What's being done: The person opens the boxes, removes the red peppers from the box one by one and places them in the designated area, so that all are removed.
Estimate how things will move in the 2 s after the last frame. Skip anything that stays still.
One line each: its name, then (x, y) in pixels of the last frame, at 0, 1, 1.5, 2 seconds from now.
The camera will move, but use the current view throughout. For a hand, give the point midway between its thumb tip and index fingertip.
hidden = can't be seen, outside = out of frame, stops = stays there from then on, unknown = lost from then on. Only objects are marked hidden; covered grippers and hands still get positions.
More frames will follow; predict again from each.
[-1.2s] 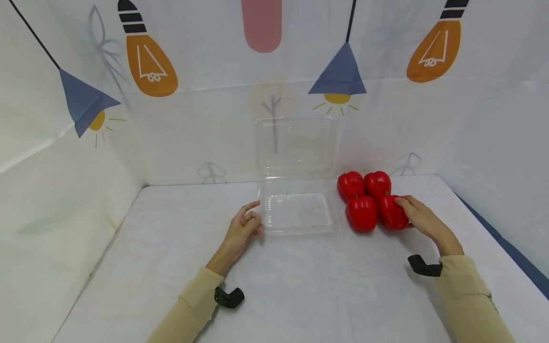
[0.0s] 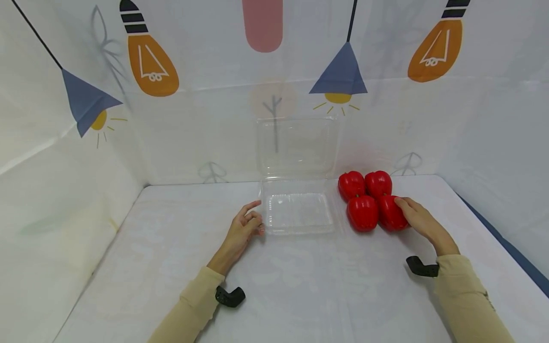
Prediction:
clear plastic clamshell box: (298, 198) (300, 204) (303, 224) (306, 243)

